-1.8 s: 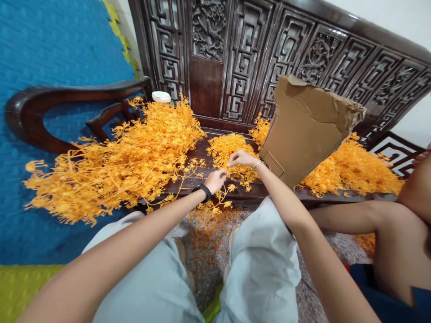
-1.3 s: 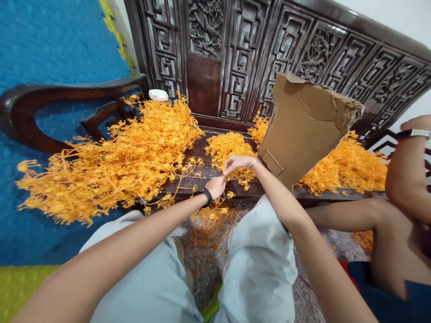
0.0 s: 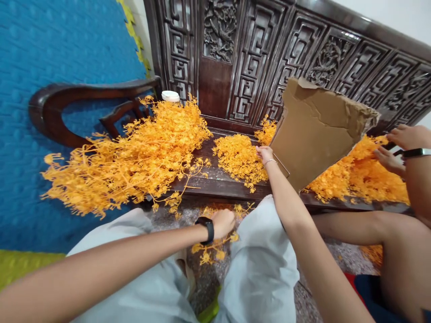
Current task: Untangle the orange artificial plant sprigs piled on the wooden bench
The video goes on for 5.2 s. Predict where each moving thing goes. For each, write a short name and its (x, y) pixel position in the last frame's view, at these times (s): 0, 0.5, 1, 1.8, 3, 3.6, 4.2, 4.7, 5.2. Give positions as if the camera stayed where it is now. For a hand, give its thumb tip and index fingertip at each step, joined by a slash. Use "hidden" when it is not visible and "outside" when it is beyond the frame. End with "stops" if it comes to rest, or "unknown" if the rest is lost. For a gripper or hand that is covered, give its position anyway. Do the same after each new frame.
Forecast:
orange artificial plant sprig: (218, 242) (214, 200) (212, 198) (226, 192) (227, 203) (219, 186) (216, 187) (226, 178) (227, 193)
left hand: (236, 216)/(233, 224) (221, 179)/(222, 185) (222, 177)/(223, 183) (232, 168)/(234, 176) (234, 182)/(236, 188) (223, 161)/(225, 168) (231, 159)/(234, 167) (232, 147)/(234, 158) (239, 161)/(237, 175)
right hand: (257, 147)/(261, 148) (239, 149)/(240, 149) (227, 171)/(230, 170) (241, 151)/(240, 149) (249, 148)/(249, 148) (230, 166)/(232, 171) (237, 150)/(239, 154) (240, 136)/(241, 142) (256, 133)/(251, 136)

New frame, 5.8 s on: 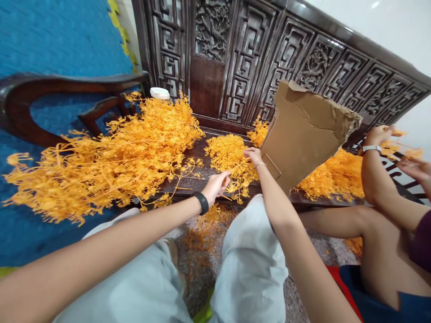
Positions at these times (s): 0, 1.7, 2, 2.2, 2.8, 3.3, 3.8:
orange artificial plant sprig: (221, 197) (216, 188) (214, 188) (213, 187) (207, 185) (217, 228) (210, 206)
left hand: (231, 172)/(226, 185) (225, 155)/(224, 166) (223, 156)/(221, 166) (219, 155)/(218, 165) (208, 155)/(209, 166) (232, 189)/(228, 205) (218, 166)/(212, 181)
right hand: (244, 152)/(245, 151) (236, 145)/(240, 142) unknown

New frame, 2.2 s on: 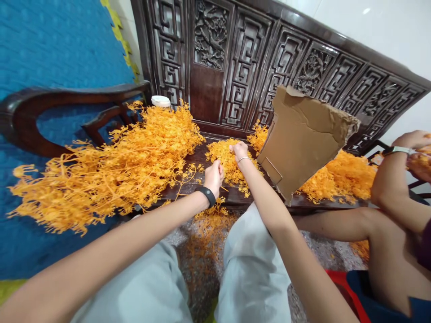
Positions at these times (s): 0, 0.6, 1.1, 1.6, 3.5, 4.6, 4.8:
orange artificial plant sprig: (215, 193) (209, 191) (220, 235) (213, 212) (227, 235) (200, 191) (200, 190)
left hand: (221, 161)/(220, 171) (210, 161)/(211, 172) (235, 194)/(231, 211) (219, 172)/(214, 187) (235, 193)/(232, 213) (198, 155)/(199, 169) (192, 151)/(193, 164)
right hand: (231, 147)/(237, 145) (223, 144)/(229, 144) (245, 148)/(250, 147) (243, 146)/(243, 152) (247, 145)/(248, 148) (226, 148)/(220, 161) (218, 163)/(213, 166)

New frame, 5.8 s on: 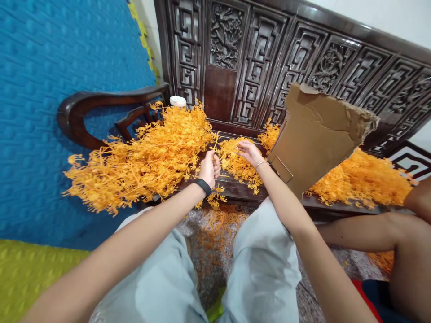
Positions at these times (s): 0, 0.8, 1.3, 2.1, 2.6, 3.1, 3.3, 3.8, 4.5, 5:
orange artificial plant sprig: (213, 181) (226, 188) (220, 189) (230, 219) (218, 182) (212, 175) (208, 175) (211, 178) (232, 187) (231, 211)
left hand: (214, 151)/(215, 162) (228, 153)/(228, 164) (222, 151)/(222, 162) (238, 182)/(236, 197) (223, 149)/(221, 162) (210, 141)/(210, 153) (206, 141)/(206, 152) (211, 144)/(212, 155) (234, 153)/(236, 162) (242, 179)/(240, 193)
right hand: (239, 144)/(241, 144) (243, 138)/(246, 139) (239, 135)/(241, 136) (257, 146)/(257, 145) (257, 153)/(254, 150) (232, 154)/(227, 155) (231, 162)/(228, 157) (238, 150)/(240, 150) (249, 139)/(249, 142) (261, 146)/(264, 147)

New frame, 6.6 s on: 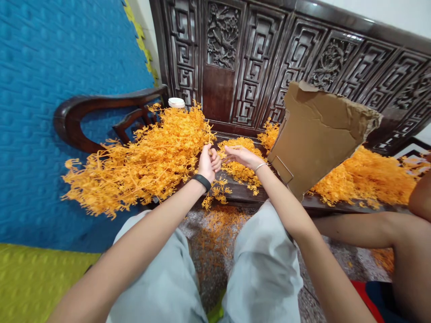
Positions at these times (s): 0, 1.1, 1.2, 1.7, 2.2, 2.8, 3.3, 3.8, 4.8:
orange artificial plant sprig: (214, 179) (214, 180) (214, 180) (223, 194) (228, 219) (212, 187) (209, 177) (203, 176) (207, 177)
left hand: (211, 144)/(212, 158) (211, 145)/(212, 157) (213, 146)/(213, 158) (223, 157)/(223, 169) (235, 173)/(231, 190) (209, 148)/(208, 161) (207, 139)/(207, 153) (205, 139)/(205, 153) (210, 143)/(210, 155)
right hand: (224, 148)/(223, 155) (228, 156)/(229, 154) (231, 157)/(233, 156) (236, 148)/(234, 147) (252, 150)/(254, 150) (252, 151)/(252, 154) (230, 156)/(231, 162) (220, 155)/(217, 159) (222, 150)/(222, 155)

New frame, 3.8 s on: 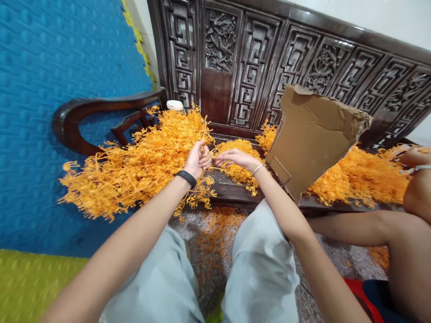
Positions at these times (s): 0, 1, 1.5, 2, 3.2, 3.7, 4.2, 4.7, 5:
orange artificial plant sprig: (202, 178) (206, 179) (214, 185) (215, 190) (213, 194) (212, 182) (210, 179) (211, 177) (217, 171)
left hand: (204, 141)/(204, 154) (209, 145)/(209, 157) (216, 152)/(217, 160) (214, 155)/(214, 162) (208, 154)/(212, 166) (200, 143)/(205, 155) (195, 139)/(199, 150) (214, 151)/(212, 135) (234, 174)/(227, 143)
right hand: (219, 157)/(216, 161) (221, 152)/(221, 156) (222, 152)/(222, 147) (222, 152)/(223, 143) (241, 151)/(241, 149) (245, 153)/(245, 150) (226, 159)/(225, 160) (221, 174)/(221, 171) (231, 163)/(232, 159)

